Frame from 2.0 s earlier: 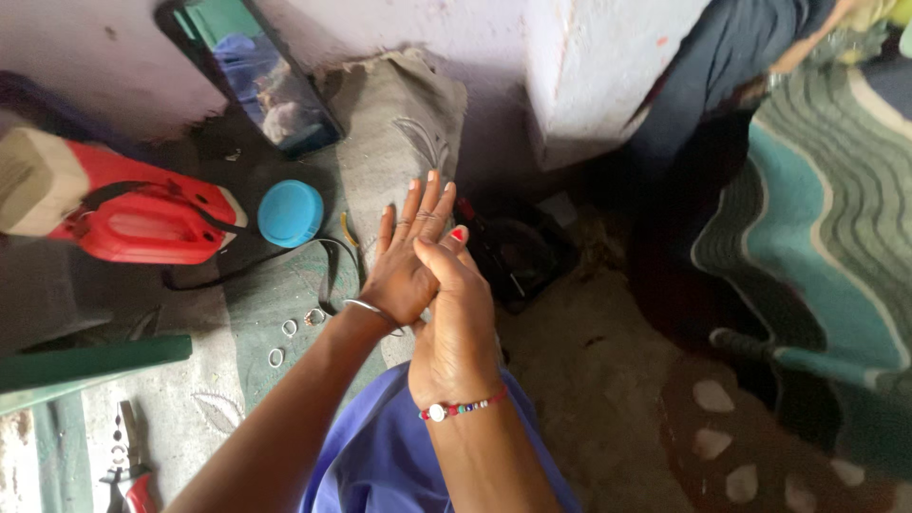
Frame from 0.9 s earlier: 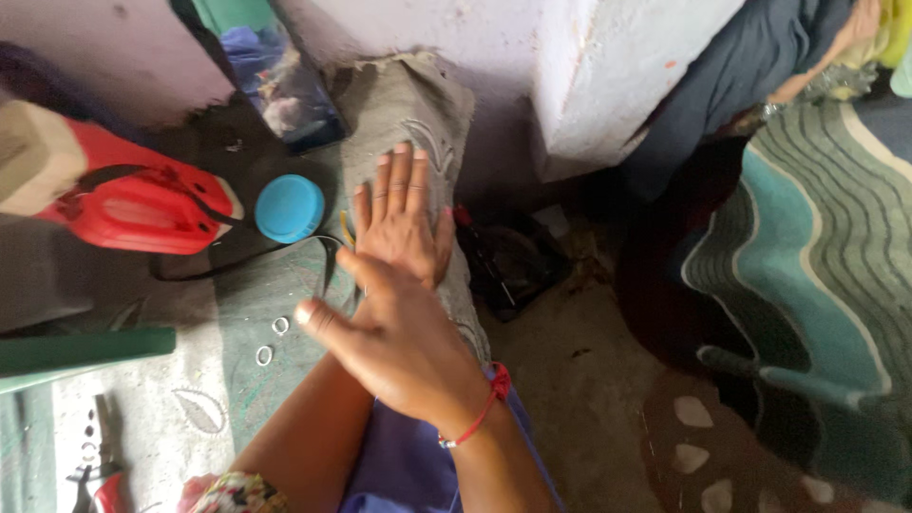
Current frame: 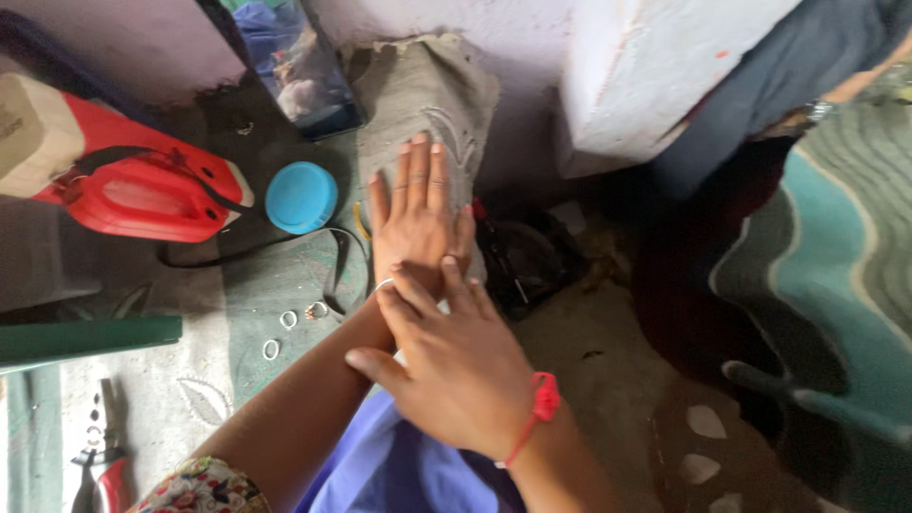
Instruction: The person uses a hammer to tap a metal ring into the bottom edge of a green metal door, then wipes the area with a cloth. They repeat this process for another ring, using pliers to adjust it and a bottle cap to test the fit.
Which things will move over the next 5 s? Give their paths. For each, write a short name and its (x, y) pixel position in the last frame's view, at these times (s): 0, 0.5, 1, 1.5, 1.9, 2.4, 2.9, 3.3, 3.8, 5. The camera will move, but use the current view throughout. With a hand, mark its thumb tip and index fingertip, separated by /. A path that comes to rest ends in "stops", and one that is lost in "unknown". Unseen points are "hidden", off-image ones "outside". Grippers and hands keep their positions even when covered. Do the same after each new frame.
left hand: (464, 208)/(434, 142) (469, 237)/(461, 230) (473, 244)/(455, 245) (472, 241)/(480, 222) (499, 233)/(478, 232) (461, 192)/(451, 178) (465, 177)/(460, 193) (478, 190)/(473, 201) (484, 195)/(479, 208) (213, 499)/(240, 432)
right hand: (358, 359)/(393, 285) (357, 362)/(389, 276) (427, 338)/(435, 266) (517, 252)/(529, 227) (497, 229)/(503, 215) (498, 232)/(503, 219) (504, 229)/(510, 216) (502, 213)/(510, 201) (544, 249)/(549, 235) outside/(292, 482)

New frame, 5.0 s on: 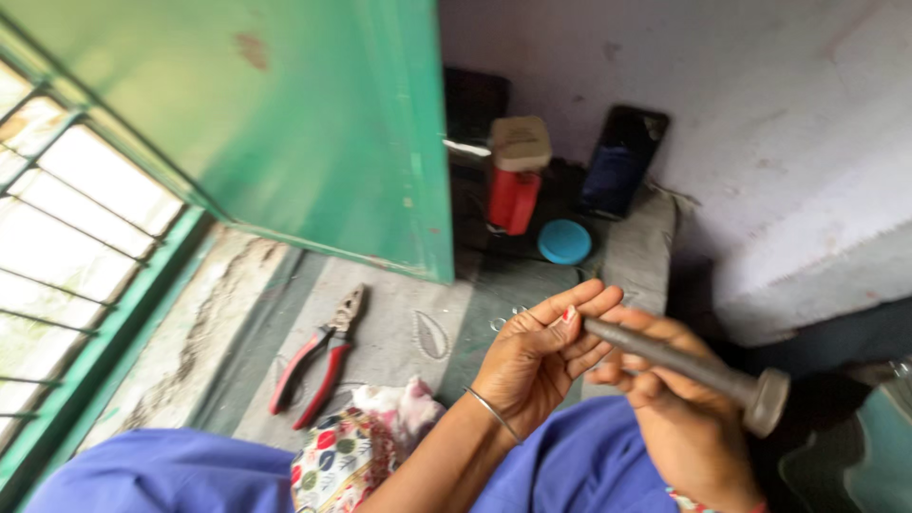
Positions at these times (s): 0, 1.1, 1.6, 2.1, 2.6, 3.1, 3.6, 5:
tapered metal punch with flat head: (687, 368) (420, 339) (435, 338) (426, 338) (417, 330) (426, 329) (437, 340) (449, 329)
left hand: (572, 310)/(597, 286) (334, 334)/(320, 285) (339, 327)/(313, 280) (335, 325)/(316, 279) (338, 323)/(322, 278) (342, 319)/(324, 275) (339, 323)/(322, 275) (452, 390)/(475, 357)
right hand: (644, 376)/(625, 332) (347, 322)/(343, 308) (359, 322)/(350, 309) (357, 321)/(345, 311) (348, 314)/(337, 304) (350, 310)/(348, 305) (362, 314)/(363, 313) (499, 362)/(513, 357)

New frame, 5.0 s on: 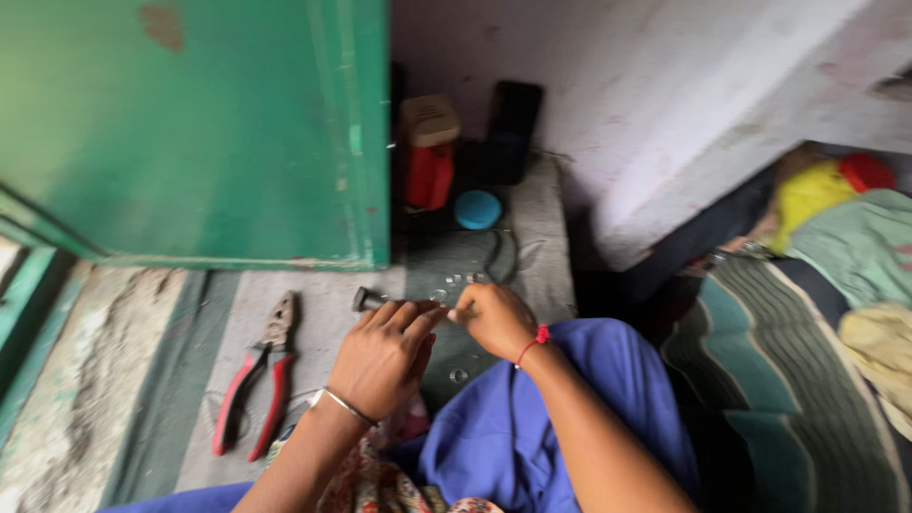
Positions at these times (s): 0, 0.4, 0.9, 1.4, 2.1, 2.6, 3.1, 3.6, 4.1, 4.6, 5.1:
tapered metal punch with flat head: (399, 304) (417, 291) stops
small curved yellow strip: hidden hidden hidden hidden (556, 199) (534, 216) (511, 234) (486, 254) (350, 299) (301, 275) (297, 271)
left hand: (426, 341)/(440, 306) (618, 370)/(607, 301) (661, 297)/(656, 223) (626, 265)/(585, 214) (571, 280)/(563, 272) (541, 236)/(534, 217) (522, 230)/(521, 225) (480, 260)/(482, 253) (330, 307)/(328, 300) (279, 311)/(269, 287) (280, 306)/(269, 302)
right hand: (453, 317)/(464, 311) (534, 255)/(476, 269) (645, 245)/(590, 206) (654, 255)/(603, 210) (628, 208)/(610, 208) (601, 195)/(580, 197) (592, 191)/(573, 194) (488, 259)/(472, 256) (368, 300)/(365, 305) (317, 278)/(325, 274) (312, 274)/(320, 272)

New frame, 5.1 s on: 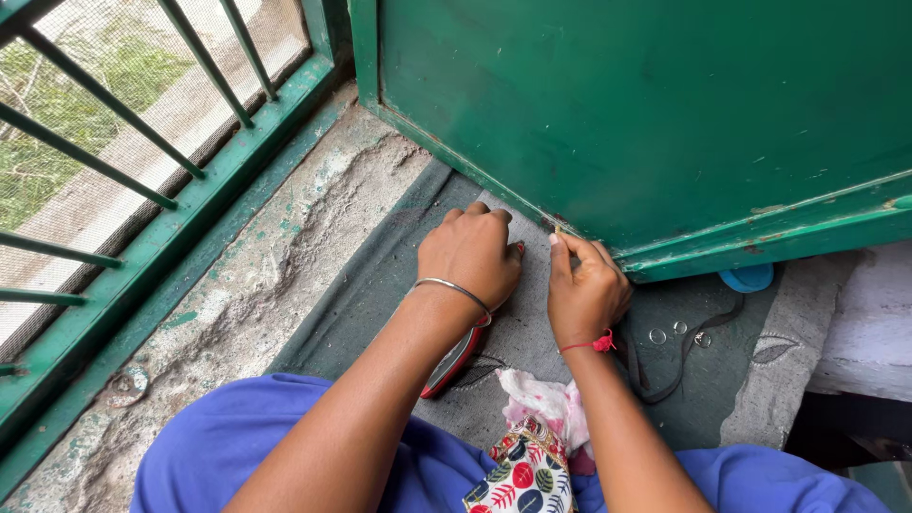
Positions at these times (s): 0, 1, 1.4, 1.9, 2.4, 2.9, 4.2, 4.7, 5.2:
tapered metal punch with flat head: (629, 319) (629, 319) (629, 319) (629, 319) (622, 322) (615, 326) hidden (608, 351) (608, 351)
white and pink cloth: (550, 408) (550, 408) (550, 408) (550, 408) (550, 408) (550, 408) (548, 271) (350, 261) (229, 182)
small curved yellow strip: (557, 229) (581, 247) (554, 224) (551, 227) (586, 258) hidden hidden (631, 347) (631, 347)
left hand: (514, 252)/(499, 236) (512, 251)/(495, 236) (514, 252)/(494, 241) (511, 253)/(491, 241) (511, 252)/(491, 241) (493, 255)/(482, 245) (550, 232)/(551, 208) (315, 80)/(327, 64) (203, 89)/(257, 71)
right hand: (556, 237)/(560, 237) (577, 248)/(584, 255) (553, 230)/(557, 237) (551, 231)/(557, 239) (586, 264)/(591, 273) (619, 331)/(629, 315) (550, 303)/(567, 257) (360, 268)/(330, 232) (144, 276)/(165, 183)

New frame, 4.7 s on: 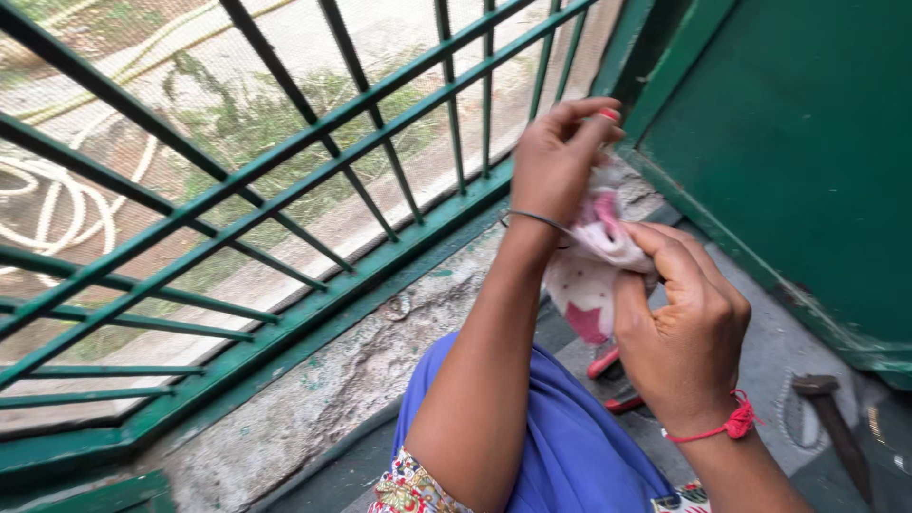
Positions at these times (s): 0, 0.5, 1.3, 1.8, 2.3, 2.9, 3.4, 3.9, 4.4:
white and pink cloth: (598, 256) (537, 173) (680, 70) (728, 207) (853, 296) outside (763, 202) (746, 86) (671, 92)
left hand: (605, 115)/(615, 104) (526, 108)/(560, 102) (530, 116)/(542, 107) (549, 122)/(559, 111) (589, 131)/(599, 124) (591, 142)/(604, 138) (522, 101)/(533, 97) (487, 101)/(509, 97) (496, 104)/(519, 101)
right hand: (641, 257)/(634, 224) (498, 220)/(531, 164) (683, 128)/(651, 82) (731, 254)/(710, 214) (866, 354)/(850, 309) (890, 292)/(886, 233) (768, 257)/(733, 216) (732, 156)/(717, 115) (647, 161)/(636, 133)

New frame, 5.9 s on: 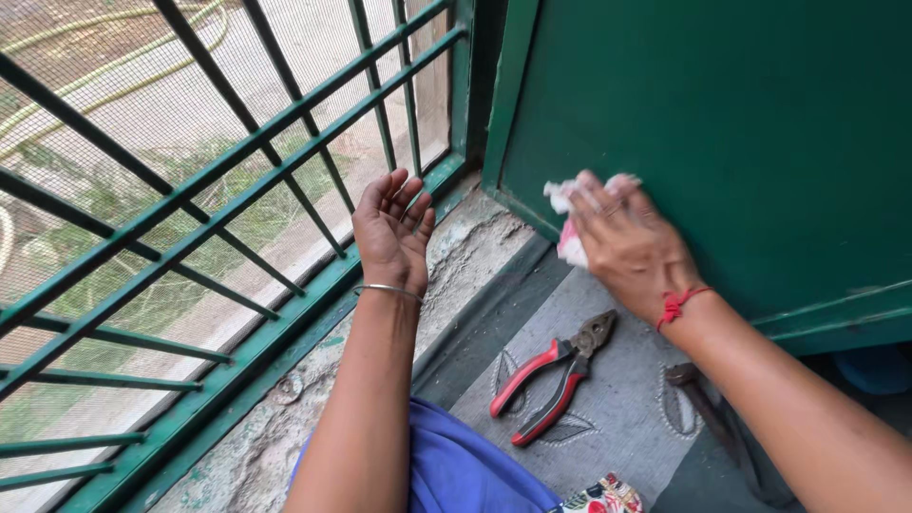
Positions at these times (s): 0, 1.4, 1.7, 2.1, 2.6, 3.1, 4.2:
white and pink cloth: (584, 211) (705, 305) (652, 281) (696, 317) (700, 478) outside outside
left hand: (381, 178)/(402, 172) (461, 180)/(485, 183) (472, 180)/(495, 186) (483, 190)/(503, 194) (592, 365)/(583, 344) (583, 371)/(601, 351) (592, 371)/(599, 353)
right hand: (599, 243)/(579, 205) (703, 343)/(681, 305) (637, 312)/(621, 272) (673, 345)/(662, 303) (684, 473)/(667, 416) (771, 442)/(766, 429) (759, 428)/(754, 405)

